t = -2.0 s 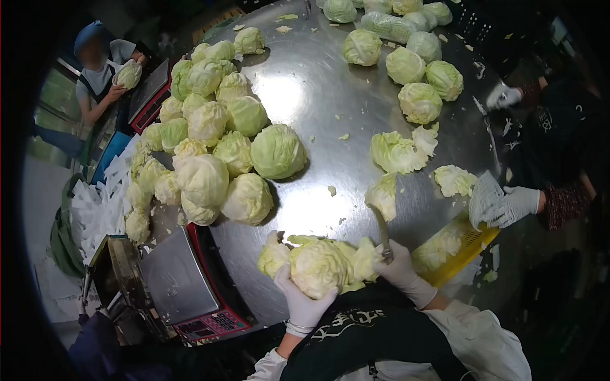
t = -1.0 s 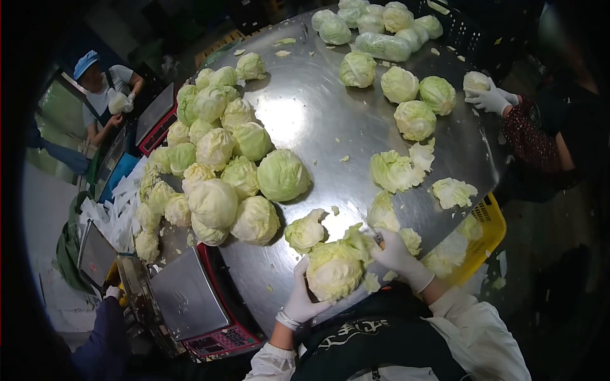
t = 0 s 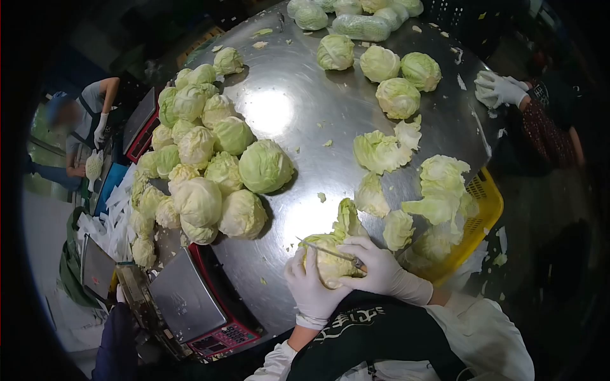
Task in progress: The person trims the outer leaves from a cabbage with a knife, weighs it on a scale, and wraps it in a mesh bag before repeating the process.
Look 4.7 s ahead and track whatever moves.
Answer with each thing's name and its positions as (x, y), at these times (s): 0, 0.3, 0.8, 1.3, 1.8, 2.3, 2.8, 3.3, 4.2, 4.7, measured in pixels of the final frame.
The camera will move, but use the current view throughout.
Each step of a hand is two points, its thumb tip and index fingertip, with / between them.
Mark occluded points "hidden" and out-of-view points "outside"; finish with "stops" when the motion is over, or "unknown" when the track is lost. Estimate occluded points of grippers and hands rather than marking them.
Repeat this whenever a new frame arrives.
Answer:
curved knife: (338, 254) (345, 263) (341, 227) (440, 196) (347, 230) (354, 230) (436, 170) (339, 238) (358, 255) (349, 267)
large pale cabbage: (332, 262) (328, 259) (331, 268) (294, 270) (318, 253) (330, 262) (327, 273) (330, 271) (253, 280) (148, 206)
bunch of green cabbage leaves: (440, 189) (440, 189) (440, 189) (438, 202) (443, 200) (443, 200) (422, 193) (435, 194) stops
left hand: (351, 279)/(312, 247) (350, 278)/(310, 244) (349, 288)/(311, 256) (302, 292)/(266, 263) (341, 276)/(295, 248) (336, 293)/(321, 253) (341, 299)/(302, 260) (342, 305)/(326, 276) (213, 295)/(234, 261) (135, 202)/(134, 219)
right hand: (343, 276)/(341, 248) (354, 264)/(352, 250) (342, 255)/(348, 242) (440, 225)/(443, 218) (343, 264)/(344, 238) (356, 263)/(355, 227) (427, 196)/(432, 185) (346, 264)/(346, 243) (358, 291)/(352, 285) (362, 301)/(355, 284)

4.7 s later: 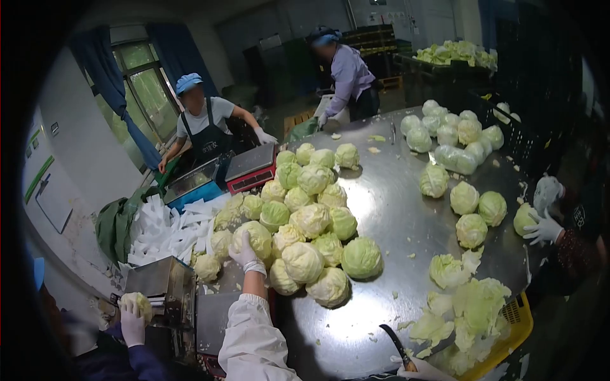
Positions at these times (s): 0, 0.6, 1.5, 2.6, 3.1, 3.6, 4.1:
curved knife: (399, 348) (429, 290) (511, 317) (412, 325) (416, 327) (421, 307) (404, 329)
large pale cabbage: (253, 240) (272, 224) stops
yellow-green cabbage: (471, 231) (471, 231) (471, 231) (403, 331) (413, 326) (407, 332) (400, 335)
bunch of green cabbage leaves: (478, 307) (481, 305) (508, 331) hidden hidden hidden hidden
left hand: (245, 231)/(230, 240) (294, 237)/(279, 221) (472, 266)/(463, 234) (401, 340)/(388, 319) (411, 337)/(397, 321) (400, 344)/(391, 325) (401, 348)/(391, 331)
right hand: (400, 374)/(398, 362) (424, 313)/(428, 305) (499, 332)/(505, 322) (420, 345)/(420, 329) (427, 346)/(426, 327) (427, 321)/(428, 307) (413, 344)/(415, 324)

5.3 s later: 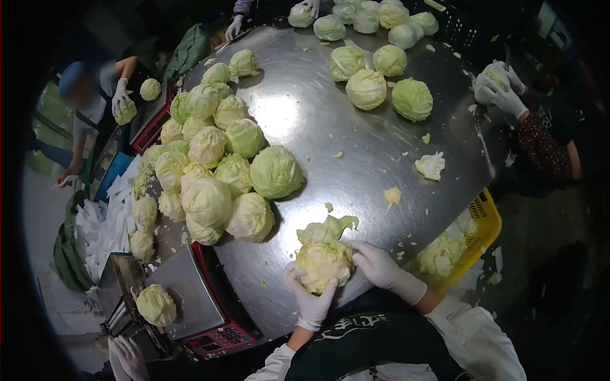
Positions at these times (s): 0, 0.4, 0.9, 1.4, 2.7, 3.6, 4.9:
curved knife: hidden (397, 223) (320, 255) hidden (328, 241) (332, 257) (331, 255)
yellow-green cabbage: (323, 267) (295, 276) (311, 265) (322, 264) (319, 267) (304, 272) (320, 270)
left hand: (335, 281)/(304, 273) (293, 284)/(275, 264) (329, 273)/(288, 253) (338, 276)/(304, 260) (338, 284)/(299, 276) (308, 281)/(281, 275) (329, 296)/(300, 256)
right hand: (353, 256)/(348, 240) (392, 228)/(404, 201) (341, 268)/(332, 249) (341, 249)/(337, 230) (335, 271)/(338, 252) (332, 266)/(326, 249) (341, 280)/(336, 250)

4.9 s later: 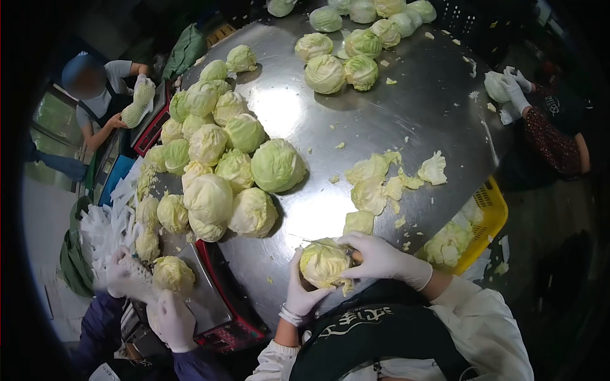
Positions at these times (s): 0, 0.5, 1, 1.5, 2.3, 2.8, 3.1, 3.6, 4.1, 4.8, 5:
curved knife: (335, 248) (342, 240) (348, 232) (340, 229) (315, 223) (342, 242) (352, 249) (342, 290) (377, 218) (376, 138) (380, 159)
yellow-green cabbage: (324, 264) (333, 270) (335, 266) (321, 262) (308, 256) (333, 279) (342, 273) (353, 256) (157, 215) (181, 225) (181, 225)
bunch of pale cabbage leaves: (375, 181) (373, 184) (381, 181) (381, 181) (381, 181) (381, 181) (381, 181) (381, 181) (381, 181) (376, 188) (381, 206)
left hand: (335, 290)/(304, 250) (348, 289)/(310, 249) (349, 286)/(309, 250) (336, 283)/(298, 250) (288, 280)/(273, 260) (345, 302)/(301, 267) (355, 298)/(318, 256) (358, 276)/(330, 242) (159, 211)/(138, 221) (366, 257)/(338, 209) (396, 229)/(369, 189)
right hand: (346, 273)/(340, 243) (376, 215)/(381, 186) (364, 252)/(367, 243) (342, 264)/(341, 233) (315, 256)/(318, 233) (347, 278)/(345, 258) (355, 277)/(351, 246) (336, 299)/(338, 287) (391, 249)/(391, 229) (384, 165)/(386, 150) (394, 184)/(391, 169)

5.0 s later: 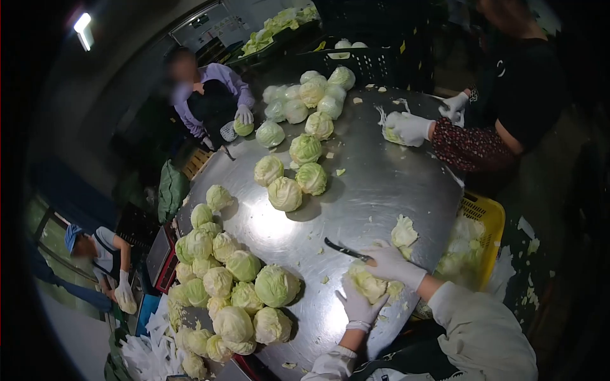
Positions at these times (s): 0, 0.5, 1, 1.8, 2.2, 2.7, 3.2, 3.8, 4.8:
curved knife: (349, 251) (448, 229) (426, 243) (354, 333) (348, 317) (335, 344) (337, 341) hidden (323, 333)
pale wrinkled cabbage: (285, 193) (285, 193) (305, 222) (348, 340) (348, 339) (345, 349) (344, 347) (342, 352) (334, 340)
left hand: (387, 297)/(351, 278) (314, 199)/(283, 186) (320, 217)/(288, 202) (362, 346)/(321, 330) (362, 345)/(320, 329) (358, 361)/(319, 343) (353, 348)/(320, 345) (340, 364)/(314, 337) (334, 340)/(312, 334)
right hand: (367, 266)/(362, 254) (453, 250)/(456, 241) (427, 256)/(429, 238) (380, 339)/(378, 331) (372, 328)/(373, 321) (353, 346)/(342, 327) (347, 334)/(338, 324) (354, 324)/(345, 307) (341, 335)/(329, 322)

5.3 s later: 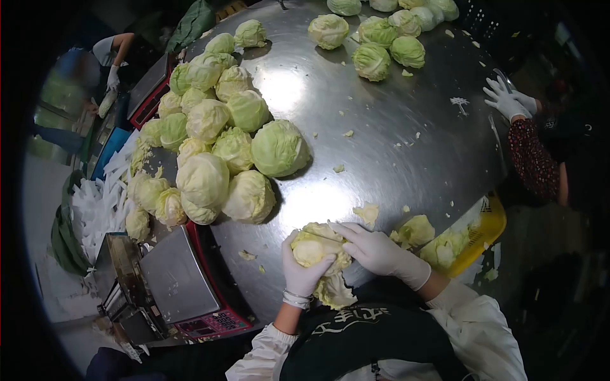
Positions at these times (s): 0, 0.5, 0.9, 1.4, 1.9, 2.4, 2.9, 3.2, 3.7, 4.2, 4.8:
curved knife: (322, 235) (338, 203) (340, 218) (319, 223) (308, 254) (375, 221) (329, 252) (321, 235) (353, 212) (366, 259) hidden
pale wrinkled cabbage: (316, 250) (320, 258) (303, 271) (321, 273) (315, 276) (317, 263) (329, 251) (329, 246) (308, 263) (330, 257) (334, 259)
left hand: (332, 257)/(299, 232) (329, 273)/(299, 234) (320, 278)/(280, 254) (342, 289)/(309, 256) (332, 296)/(288, 264) (328, 285)/(286, 252) (348, 268)/(313, 246) (348, 257)/(312, 238) (319, 293)/(286, 256) (343, 272)/(318, 240) (347, 277)/(323, 240)
right hand: (346, 244)/(335, 228) (349, 217)/(343, 219) (352, 242)/(349, 231) (330, 249)/(335, 242) (333, 278)/(314, 241) (372, 226)/(369, 206) (356, 263)/(347, 235) (349, 243)/(339, 218) (373, 222)/(366, 212) (392, 265)/(386, 238) (390, 239)/(387, 220)

